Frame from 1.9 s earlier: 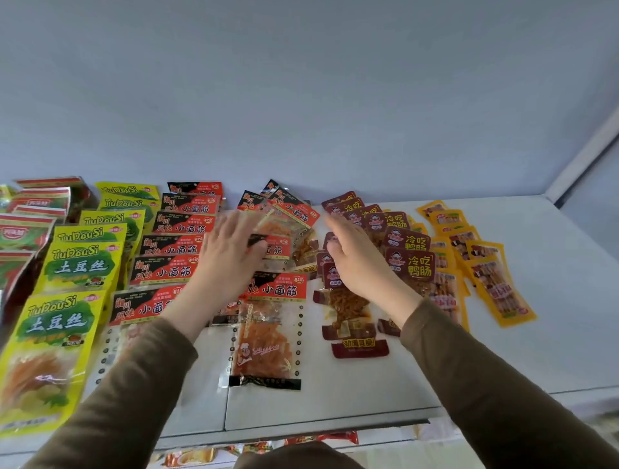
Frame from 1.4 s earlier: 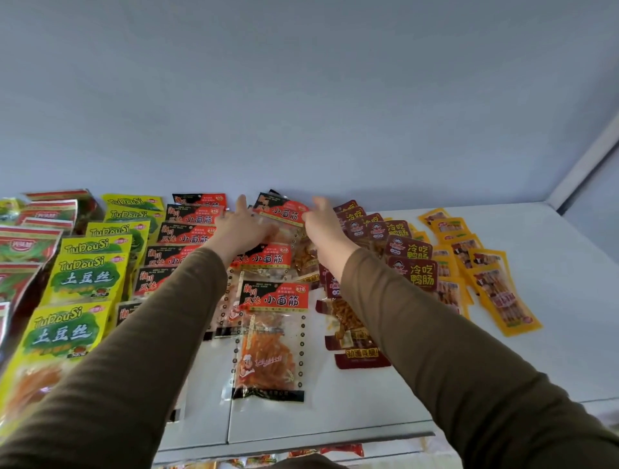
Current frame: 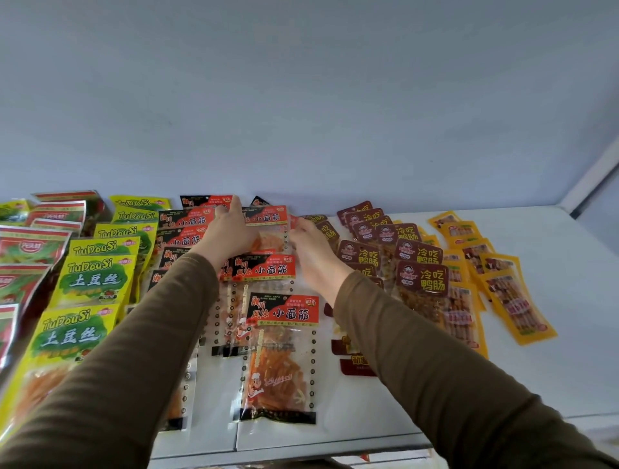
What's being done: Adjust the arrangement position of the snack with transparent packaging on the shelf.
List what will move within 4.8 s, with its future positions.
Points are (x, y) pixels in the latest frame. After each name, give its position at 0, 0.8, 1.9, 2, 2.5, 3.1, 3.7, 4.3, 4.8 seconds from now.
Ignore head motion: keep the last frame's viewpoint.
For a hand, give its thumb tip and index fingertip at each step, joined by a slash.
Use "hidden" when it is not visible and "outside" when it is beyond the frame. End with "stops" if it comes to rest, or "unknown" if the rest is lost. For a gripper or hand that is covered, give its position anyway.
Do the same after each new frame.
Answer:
clear snack packet with red top: (280, 358) (280, 358) (280, 358) (280, 358) (280, 358) (280, 358) (280, 358) (280, 358) (278, 375)
left hand: (250, 235)/(234, 194) (264, 220)/(245, 210) (255, 226)/(239, 194) (257, 222)/(238, 195) (252, 233)/(237, 219) (244, 256)/(236, 252) (253, 250)/(249, 213) (282, 269)/(278, 238) (291, 368)/(266, 302)
right hand: (291, 232)/(286, 222) (284, 208)/(287, 212) (292, 217)/(286, 217) (291, 220)/(285, 216) (289, 220)/(281, 215) (291, 219)/(281, 217) (289, 211)/(278, 217) (277, 235)/(281, 220) (281, 236)/(281, 222)

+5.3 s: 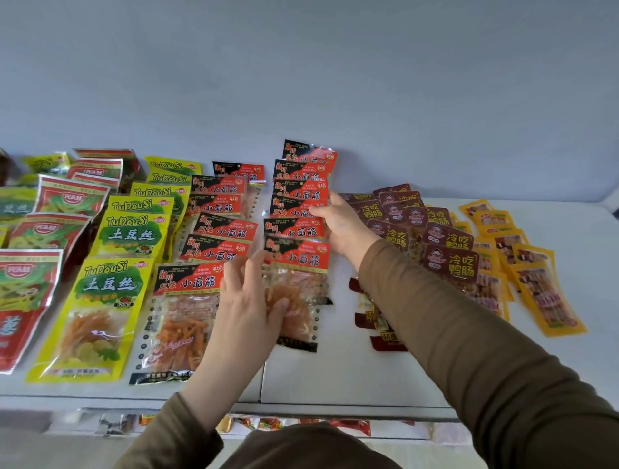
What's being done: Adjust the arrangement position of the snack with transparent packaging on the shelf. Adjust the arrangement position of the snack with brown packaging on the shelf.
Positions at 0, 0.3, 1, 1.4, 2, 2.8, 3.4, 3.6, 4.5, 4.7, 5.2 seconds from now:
stack of clear snack packets with red tops: (297, 217) (294, 220) (282, 232) (281, 231) (281, 231) (281, 231) (287, 235) (283, 233) (283, 229) (283, 228) (293, 226)
clear snack packet with red top: (293, 293) (287, 294) (274, 309) (248, 306) (248, 306) (248, 306) (269, 314) (267, 312) (272, 307) (275, 307) (316, 319)
row of clear snack packets with red tops: (205, 261) (205, 261) (205, 261) (192, 262) (191, 266) (193, 267) (197, 262) stops
row of brown snack packets: (387, 244) (387, 244) (387, 244) (387, 244) (387, 244) (387, 244) (387, 244) (387, 244) (387, 244) (387, 244) (390, 267)
left hand: (278, 300)/(265, 249) (324, 304)/(322, 262) (319, 324)/(319, 275) (211, 302)/(184, 262) (224, 323)/(209, 280) (217, 323)/(212, 280) (319, 330)/(323, 281) (319, 323)/(318, 277) (324, 313)/(326, 271) (330, 308)/(334, 266) (421, 276)/(408, 234)
right hand: (307, 211)/(308, 197) (305, 210)/(306, 197) (295, 209)/(303, 199) (216, 247)/(232, 226) (201, 252)/(226, 229) (208, 252)/(227, 227) (315, 233)/(304, 218) (303, 240)/(301, 222) (304, 187)/(305, 173) (318, 187)/(327, 171) (429, 199)/(421, 185)

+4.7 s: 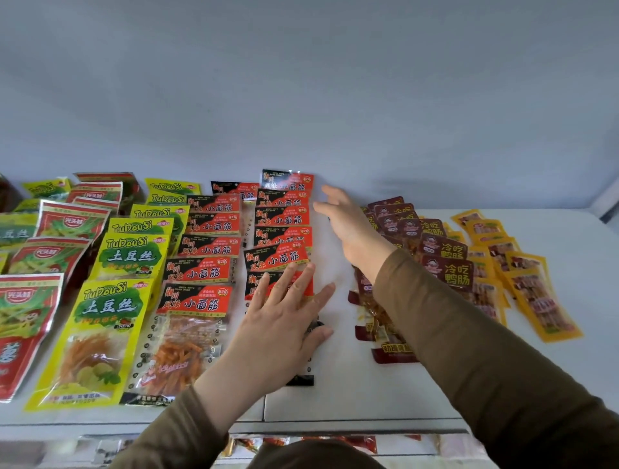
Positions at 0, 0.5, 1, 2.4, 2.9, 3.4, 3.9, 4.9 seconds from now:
clear snack packet with red top: (278, 323) (335, 325) stops
row of brown snack packets: (377, 280) (387, 279) (372, 283) (358, 277) (357, 274) (366, 274) (358, 271) (361, 278)
row of brown snack packets: (439, 261) (439, 261) (449, 265) (474, 261) stops
left hand: (331, 322)/(333, 280) (418, 287)/(404, 245) (397, 283)/(384, 250) (352, 207)/(338, 192) (353, 198)/(340, 198) (403, 302)/(389, 265) (390, 284)/(372, 247) (362, 232)/(343, 223)
right hand: (315, 203)/(323, 187) (423, 211)/(414, 198) (390, 243)/(384, 219) (367, 202)/(367, 201) (366, 204)/(358, 204) (359, 214)/(352, 211) (364, 212)/(359, 212) (363, 224)/(361, 215)

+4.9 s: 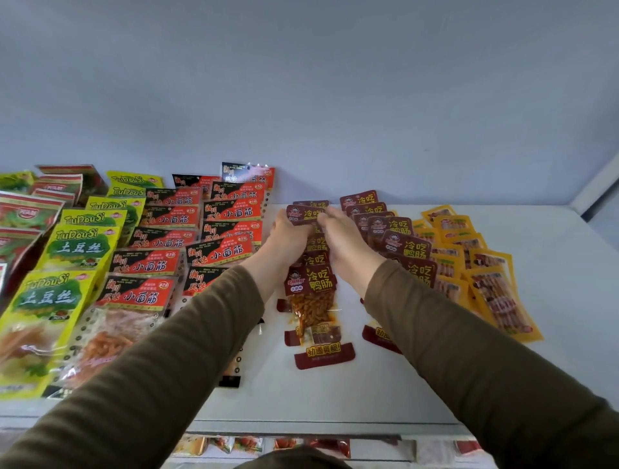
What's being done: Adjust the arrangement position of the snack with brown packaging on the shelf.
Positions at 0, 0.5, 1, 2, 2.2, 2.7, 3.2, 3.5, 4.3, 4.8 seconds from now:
row of brown snack packets: (311, 274) (308, 272) (307, 272) (299, 280) (299, 280) (292, 280) (292, 281) (307, 270) stops
row of brown snack packets: (401, 256) (401, 256) (401, 256) (401, 256) (401, 256) (401, 256) (401, 256) (401, 256) (384, 270) (381, 272)
row of yellow snack packets: (448, 276) (448, 276) (448, 276) (448, 276) (448, 276) (448, 276) (448, 276) (448, 276) (483, 293) (501, 293)
left hand: (316, 226)/(298, 217) (304, 224)/(296, 215) (299, 272)/(299, 242) (311, 273)/(311, 234) (336, 296)/(328, 258) (333, 294)/(320, 255) (339, 293)/(327, 254) (367, 295)/(362, 254) (398, 263)/(392, 236) (394, 266)/(383, 234)
right hand: (319, 218)/(321, 209) (320, 212)/(312, 206) (330, 254)/(319, 243) (335, 233)/(332, 224) (330, 227)/(318, 225) (326, 225)/(323, 223) (325, 209)/(325, 199) (397, 192)/(391, 186) (424, 258)/(416, 234) (403, 246)/(387, 221)

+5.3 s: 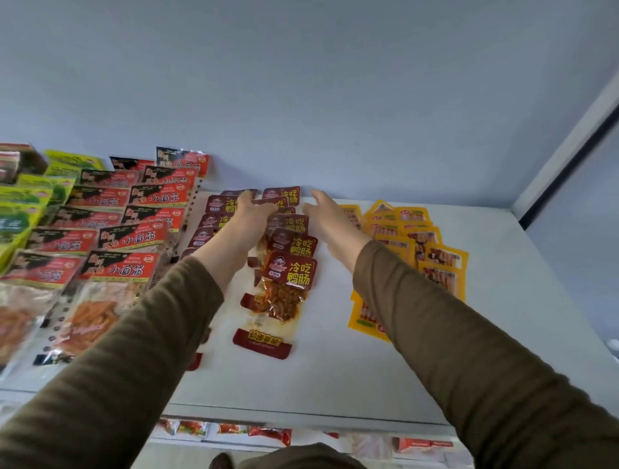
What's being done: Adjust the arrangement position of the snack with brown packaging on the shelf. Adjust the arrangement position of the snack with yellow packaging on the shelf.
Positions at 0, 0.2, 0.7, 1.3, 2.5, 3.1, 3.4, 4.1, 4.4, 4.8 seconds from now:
row of brown snack packets: (283, 266) (283, 265) (281, 268) (280, 267) (272, 278) stops
row of yellow snack packets: (382, 271) (382, 271) (382, 271) (382, 271) (382, 271) (382, 271) (382, 271) (382, 271) (382, 281) (366, 288)
left hand: (274, 201)/(252, 193) (277, 197)/(256, 190) (274, 203)/(283, 209) (269, 229)/(259, 216) (263, 204)/(260, 209) (268, 193)/(276, 199) (257, 206)/(260, 210) (277, 212)/(265, 193) (387, 253)/(383, 223) (392, 262)/(384, 234)
right hand: (306, 202)/(314, 190) (305, 205)/(307, 192) (309, 201)/(300, 195) (305, 217)/(305, 210) (322, 210)/(322, 202) (308, 197)/(299, 200) (315, 219)/(319, 214) (322, 226)/(320, 212) (405, 212)/(397, 198) (407, 226)/(392, 214)

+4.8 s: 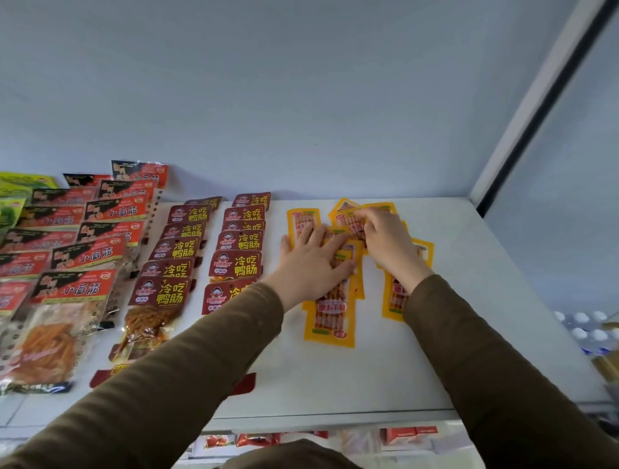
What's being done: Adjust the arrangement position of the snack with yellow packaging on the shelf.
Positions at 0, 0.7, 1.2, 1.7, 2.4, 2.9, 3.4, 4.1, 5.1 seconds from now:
row of yellow snack packets: (333, 285) (316, 287) (317, 286) (306, 269) (299, 257) (298, 264) (304, 265) (310, 271) (306, 275)
yellow snack packet: (304, 226) (295, 227) (289, 231) (293, 207) (291, 205) (301, 205) stops
left hand: (354, 258)/(347, 231) (299, 217)/(290, 198) (300, 225)/(298, 197) (299, 201)/(304, 200) (299, 207)/(302, 193) (297, 196)/(298, 180) (314, 275)/(283, 247) (300, 222)/(280, 204) (318, 249)/(311, 213)
right hand: (368, 221)/(354, 211) (355, 224)/(339, 206) (300, 277)/(310, 212) (292, 252)/(307, 176) (286, 237)/(317, 190) (316, 232)/(330, 205) (322, 250)/(333, 214) (321, 222)/(327, 202) (350, 233)/(362, 207)

